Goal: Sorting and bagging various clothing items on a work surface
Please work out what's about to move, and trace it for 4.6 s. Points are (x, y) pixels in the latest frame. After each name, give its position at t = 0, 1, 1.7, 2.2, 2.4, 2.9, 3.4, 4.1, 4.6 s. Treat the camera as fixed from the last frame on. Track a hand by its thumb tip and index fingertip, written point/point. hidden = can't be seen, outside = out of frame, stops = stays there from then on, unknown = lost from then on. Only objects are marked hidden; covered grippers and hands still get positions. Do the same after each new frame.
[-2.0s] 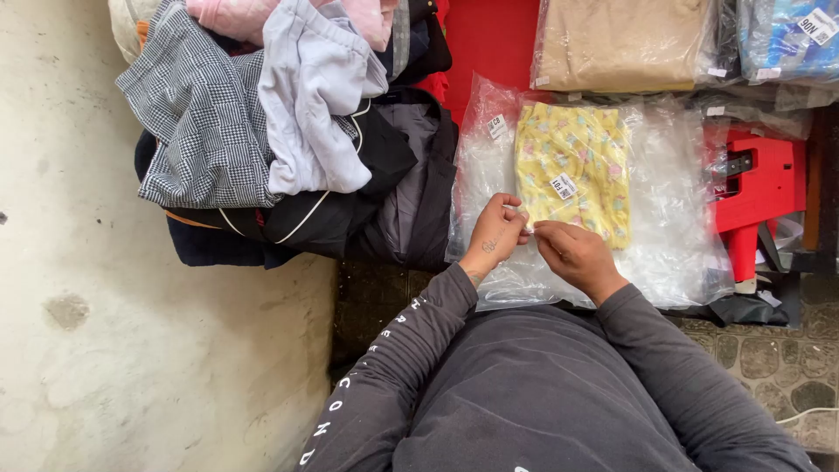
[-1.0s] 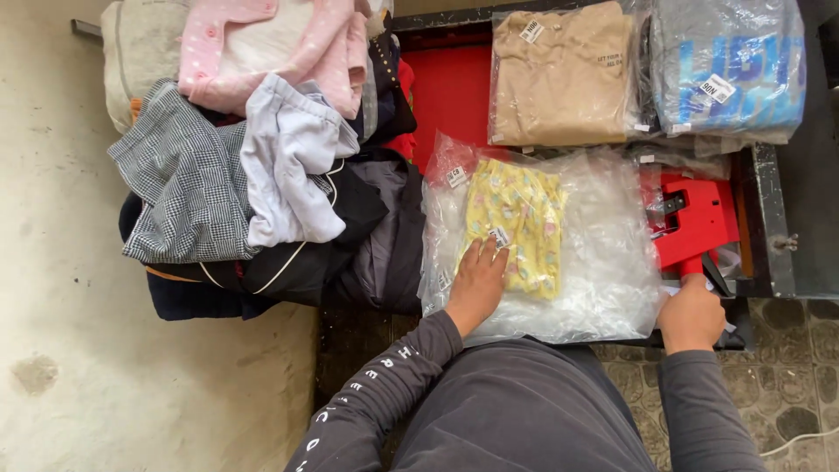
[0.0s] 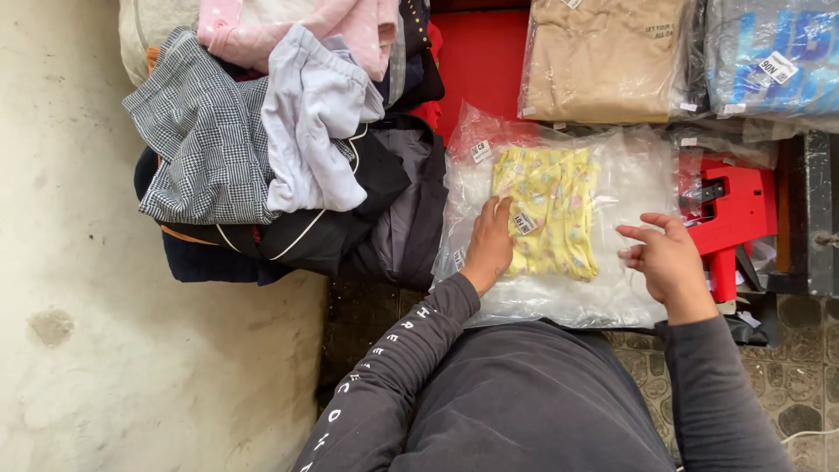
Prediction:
yellow patterned garment: (547, 211) (546, 224) (539, 225) (650, 207) (748, 177) (531, 208) (502, 194) (196, 125) (196, 125)
clear plastic bag with label: (557, 216) (571, 225) (555, 228) (551, 234) (559, 231) stops
grey shirt with blue lettering: (773, 55) (773, 55) (773, 55) (773, 55) (773, 55) (773, 55) (773, 55) (739, 31) (647, 94)
clear plastic bag with label: (773, 58) (773, 58) (773, 58) (773, 58) (773, 58) (773, 58) (773, 58) (739, 33) (646, 96)
left hand: (506, 238)/(509, 199) (503, 211)/(497, 208) (513, 217)/(515, 205) (489, 221)/(512, 187) (491, 218)/(504, 189) (550, 205)/(494, 168) (474, 217)/(474, 139) (388, 186)/(360, 151) (512, 215)/(518, 209)
right hand: (642, 237)/(645, 220) (631, 243)/(629, 234) (564, 248)/(579, 239) (672, 220)/(676, 187) (776, 186)/(752, 158) (559, 208)/(568, 198) (563, 221)/(574, 205) (725, 125)/(752, 74) unknown

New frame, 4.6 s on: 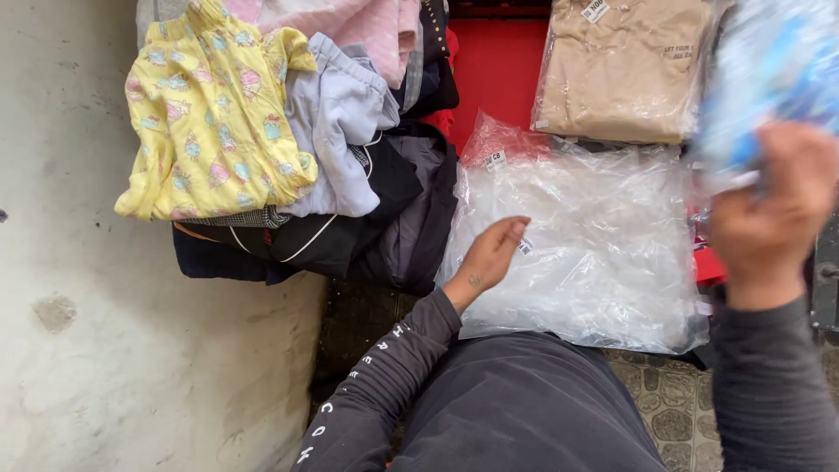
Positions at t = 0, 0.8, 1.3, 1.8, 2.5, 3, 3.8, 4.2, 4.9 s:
grey shirt with blue lettering: (673, 129) (559, 194) (561, 195) (550, 195) (551, 191) (560, 189) (548, 218) stops
clear plastic bag with label: (673, 130) (556, 194) (559, 195) (548, 195) (550, 191) (557, 189) (554, 221) stops
left hand: (524, 230)/(530, 223) (535, 256)/(545, 234) (544, 259)/(546, 228) (500, 240)/(526, 227) (523, 235)/(526, 227) (500, 216)/(510, 200) (555, 257)/(542, 213) (542, 231)/(543, 208) (503, 239)/(492, 202)

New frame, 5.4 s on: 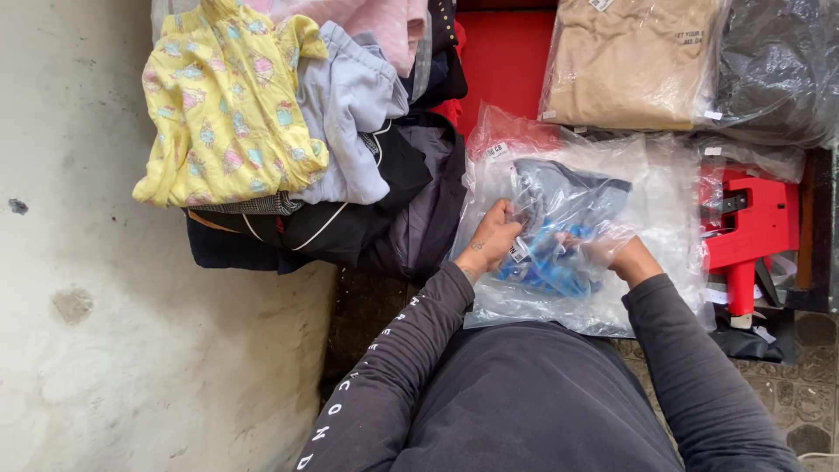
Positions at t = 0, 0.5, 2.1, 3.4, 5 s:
grey shirt with blue lettering: (564, 223) (669, 212) (314, 26) (315, 39) (315, 39)
clear plastic bag with label: (566, 223) (588, 223) (567, 229) (583, 231) (586, 232)
left hand: (514, 231)/(514, 216) (485, 210)/(485, 200) (360, 22)/outside (525, 264)/(501, 253) (545, 266)/(530, 217)
right hand: (560, 243)/(567, 239) (699, 224)/(709, 202) (556, 244)/(564, 226) (632, 258)/(651, 265) (645, 223)/(674, 210)

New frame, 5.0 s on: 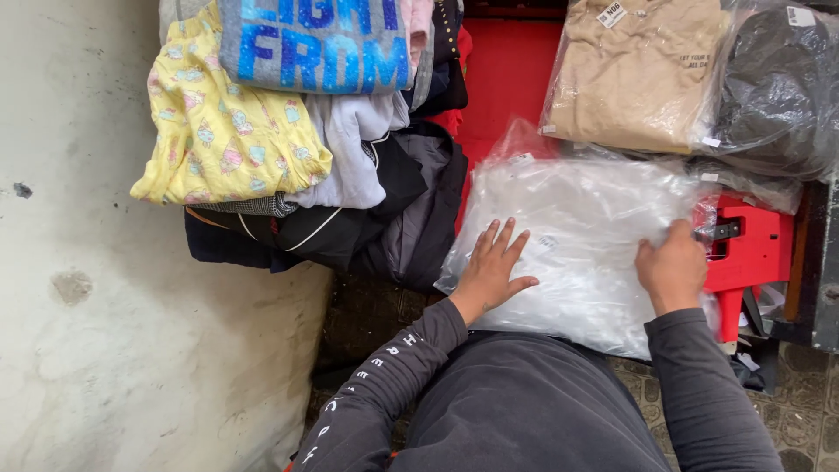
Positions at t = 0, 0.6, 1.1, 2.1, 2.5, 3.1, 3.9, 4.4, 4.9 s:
dark brown corduroy garment: (780, 89) (786, 79) (765, 126) (538, 189) stops
clear plastic bag with label: (781, 92) (788, 81) (771, 133) (538, 191) (539, 190) (541, 189) (546, 193) (549, 192) (543, 196)
left hand: (535, 280)/(523, 230) (511, 277)/(502, 227) (552, 243)/(550, 216) (537, 258)/(524, 240) (534, 261)/(530, 243) (533, 262)/(531, 244) (549, 271)/(564, 253) (570, 283)/(582, 267) (508, 263)/(517, 255)
right hand: (637, 244)/(667, 233) (748, 163)/(776, 114) outside (555, 253)/(553, 245) (547, 249)/(551, 247) (546, 248)/(549, 248) (581, 259)/(583, 261) (596, 274)/(598, 270) (714, 334)/(708, 316)

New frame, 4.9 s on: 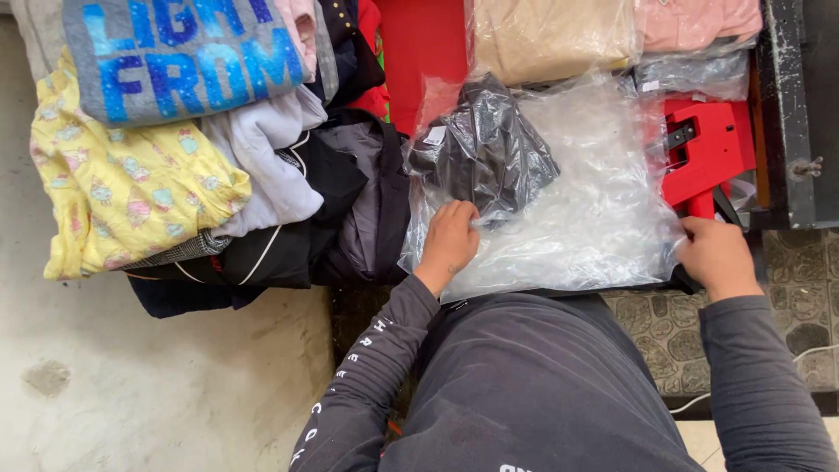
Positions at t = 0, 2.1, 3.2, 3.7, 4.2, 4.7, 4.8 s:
dark brown corduroy garment: (485, 151) (643, 160) (109, 150) (142, 178) stops
clear plastic bag with label: (485, 155) (503, 202) (475, 211) (424, 262) (424, 262) hidden hidden
beige shirt in clear bag: (553, 39) (553, 39) (553, 39) outside (451, 165) (470, 179) (456, 182)
left hand: (469, 231)/(475, 221) (506, 159)/(508, 132) (248, 160)/(142, 97) (510, 261)/(502, 216) (424, 191)/(463, 181) (473, 205)/(483, 203) (472, 205)/(483, 203)
right hand: (686, 244)/(677, 228) (734, 170)/(750, 117) (489, 217)/(497, 177) (557, 62)/(551, 53) (584, 181)/(557, 171) (484, 262)/(484, 232) (485, 239)/(478, 229)

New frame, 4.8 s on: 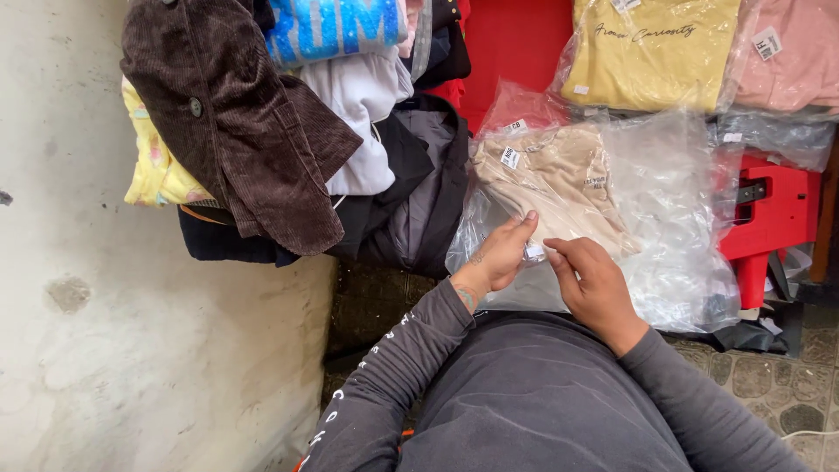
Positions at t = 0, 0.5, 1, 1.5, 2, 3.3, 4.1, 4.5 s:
left hand: (528, 214)/(537, 214) (536, 217)/(543, 219) (551, 226)/(552, 228) (524, 223)/(520, 257) (528, 257)/(503, 227) (531, 258)/(537, 250) (557, 284)/(586, 255) (535, 284)/(545, 234)
right hand: (548, 251)/(541, 239) (546, 260)/(538, 260) (548, 257)/(547, 254) (566, 255)/(560, 254) (547, 255)/(543, 253) (563, 248)/(556, 250) (596, 256)/(598, 252) (770, 286)/(773, 277)

